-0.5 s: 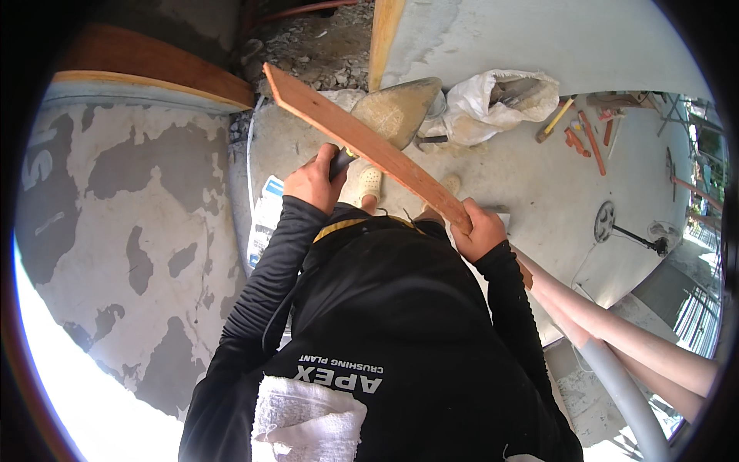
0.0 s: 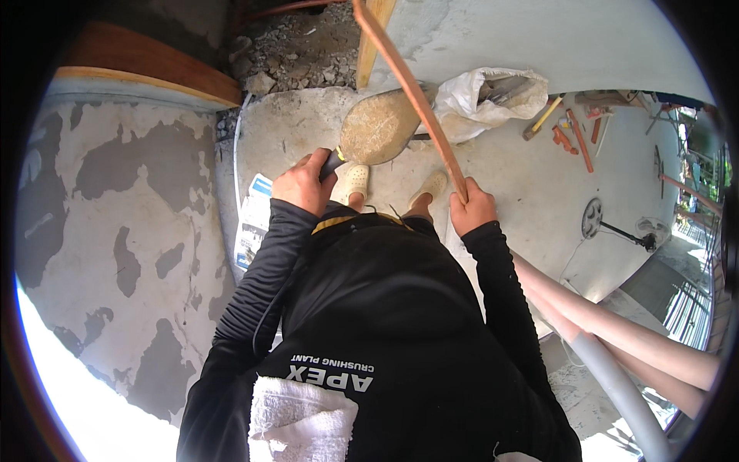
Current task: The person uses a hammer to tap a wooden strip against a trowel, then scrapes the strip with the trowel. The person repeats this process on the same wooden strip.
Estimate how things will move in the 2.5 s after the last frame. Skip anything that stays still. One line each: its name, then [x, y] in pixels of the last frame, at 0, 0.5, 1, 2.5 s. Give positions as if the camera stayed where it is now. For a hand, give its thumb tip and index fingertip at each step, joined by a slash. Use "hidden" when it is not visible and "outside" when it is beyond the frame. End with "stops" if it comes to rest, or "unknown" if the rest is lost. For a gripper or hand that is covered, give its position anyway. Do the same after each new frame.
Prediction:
long reddish wooden strip: [421, 106] [406, 104] [488, 145] [415, 146]
pointed metal trowel with black handle: [375, 129] [379, 150] [379, 143] [385, 160]
left hand: [332, 175]/[327, 155] [331, 188]/[327, 169] [330, 187]/[326, 167] [343, 193]/[341, 171]
right hand: [452, 196]/[460, 195] [448, 194]/[459, 187] [479, 161]/[470, 162] [436, 174]/[442, 183]

